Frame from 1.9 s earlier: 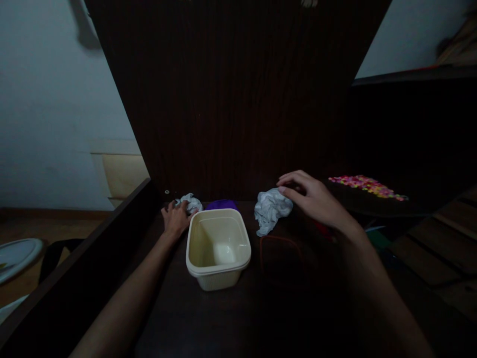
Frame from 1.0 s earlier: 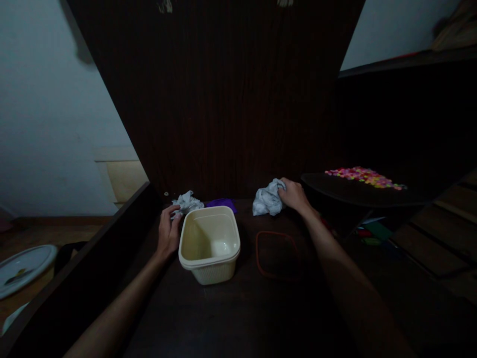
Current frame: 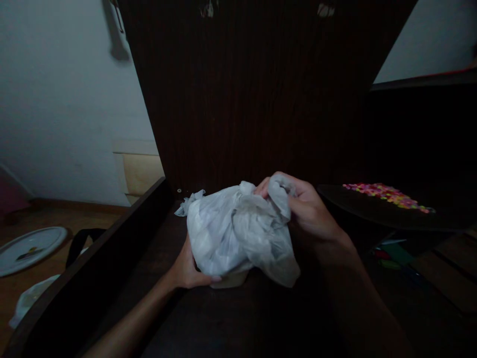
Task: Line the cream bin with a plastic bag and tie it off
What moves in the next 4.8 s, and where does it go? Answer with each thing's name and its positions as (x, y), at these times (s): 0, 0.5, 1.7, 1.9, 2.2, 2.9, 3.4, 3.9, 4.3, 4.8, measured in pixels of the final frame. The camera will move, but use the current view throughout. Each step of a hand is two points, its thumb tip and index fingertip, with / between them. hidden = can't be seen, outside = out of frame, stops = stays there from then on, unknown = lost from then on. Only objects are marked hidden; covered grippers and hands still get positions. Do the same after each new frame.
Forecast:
white plastic bag: (240, 231) (241, 238) (226, 229) (226, 230) (228, 236) stops
right hand: (264, 193)/(264, 200) (251, 205)/(248, 205) (243, 215)/(233, 214) (242, 212)/(231, 212) (239, 213)/(231, 211) (235, 213)/(234, 207) (238, 214)/(239, 207) (241, 217)/(245, 208) (240, 217)/(249, 207) (238, 214)/(245, 204)

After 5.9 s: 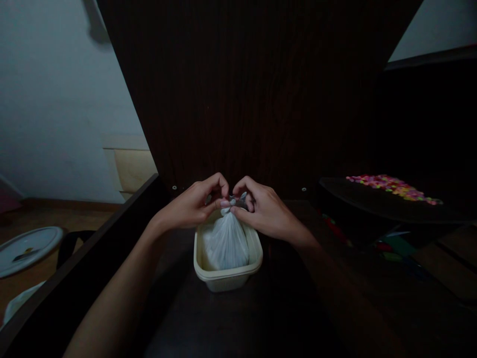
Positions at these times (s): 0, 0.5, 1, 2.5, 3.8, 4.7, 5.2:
left hand: (231, 203)/(224, 200) (234, 206)/(235, 202) (233, 204)/(239, 202) (231, 201)/(232, 196) (226, 196)/(221, 203) (229, 199)/(224, 204) (234, 198)/(226, 204)
right hand: (235, 209)/(235, 199) (236, 206)/(241, 202) (239, 206)/(242, 201) (237, 207)/(242, 204) (242, 215)/(244, 214) (247, 219)/(253, 218) (237, 211)/(236, 210)

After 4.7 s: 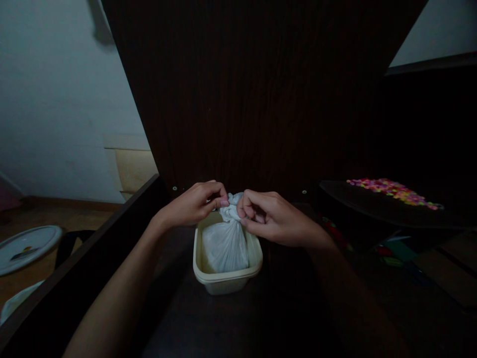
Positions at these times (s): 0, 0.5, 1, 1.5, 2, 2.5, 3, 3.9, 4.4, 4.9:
left hand: (229, 201)/(224, 206) (235, 200)/(227, 206) (228, 207)/(234, 203) (230, 205)/(232, 211) (224, 206)/(225, 214) (230, 203)/(228, 206) (226, 211)/(224, 199) (230, 201)/(227, 190) (222, 203)/(222, 191) (227, 199)/(224, 186)
right hand: (247, 222)/(253, 221) (238, 213)/(236, 212) (238, 215)/(248, 213) (238, 222)/(253, 219) (247, 215)/(257, 216) (237, 214)/(235, 213) (239, 216)/(243, 215) (229, 221)/(229, 210) (249, 212)/(250, 217) (229, 219)/(233, 210)

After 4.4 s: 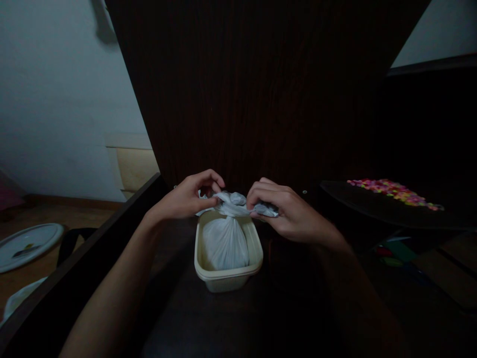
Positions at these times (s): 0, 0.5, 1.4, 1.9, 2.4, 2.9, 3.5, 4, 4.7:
white plastic bag: (226, 237) (227, 240) (228, 229) (226, 239) (227, 228) (232, 229) (227, 237) (229, 229) (229, 212)
left hand: (223, 202)/(224, 190) (228, 198)/(225, 185) (217, 203)/(229, 194) (226, 196)/(226, 200) (222, 205)/(228, 200) (234, 205)/(244, 182) (237, 217)/(243, 195) (230, 214)/(244, 185) (219, 178)/(218, 167)
right hand: (250, 211)/(251, 216) (230, 218)/(234, 208) (307, 167)/(319, 170) (231, 213)/(224, 197) (262, 192)/(260, 199) (276, 171)/(276, 165) (247, 191)/(249, 216) (241, 199)/(237, 181) (250, 209)/(263, 172)

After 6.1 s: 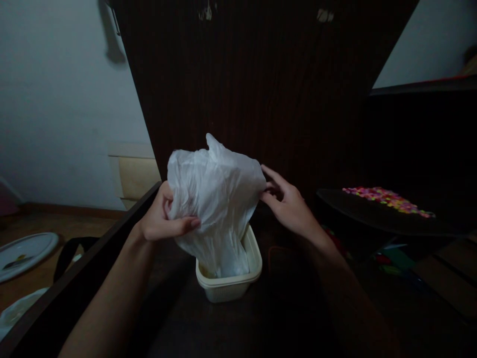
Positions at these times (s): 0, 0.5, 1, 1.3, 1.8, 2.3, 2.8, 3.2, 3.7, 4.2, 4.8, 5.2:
white plastic bag: (218, 204) (244, 218) (225, 264) (228, 288) (222, 291) (218, 263) (226, 251) (226, 263) (225, 271) (226, 270) (229, 276) (227, 280)
right hand: (259, 193)/(259, 167) (251, 204)/(251, 164) (297, 239)/(285, 243) (284, 264)/(283, 269) (268, 254)/(261, 225) (265, 213)/(261, 214) (249, 213)/(248, 213) (253, 242)/(248, 232) (242, 306)/(262, 292) (260, 306)/(262, 312) (259, 265)/(265, 267) (233, 257)/(232, 252)

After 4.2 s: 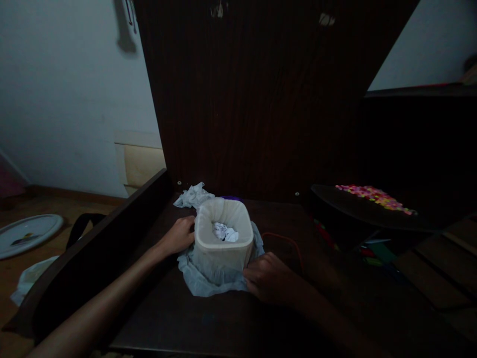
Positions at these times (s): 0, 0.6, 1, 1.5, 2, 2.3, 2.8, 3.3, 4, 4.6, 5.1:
left hand: (200, 233)/(202, 235) (199, 257)/(197, 259) (206, 278)/(205, 287) (211, 287)/(210, 298) (196, 240)/(191, 251) (201, 212)/(196, 228) (198, 222)/(190, 244) (193, 220)/(184, 242) (194, 210)/(188, 222) (190, 223)/(181, 226) (210, 264)/(207, 280)
right hand: (250, 279)/(252, 284) (251, 244)/(257, 246) (229, 230)/(228, 227) unknown

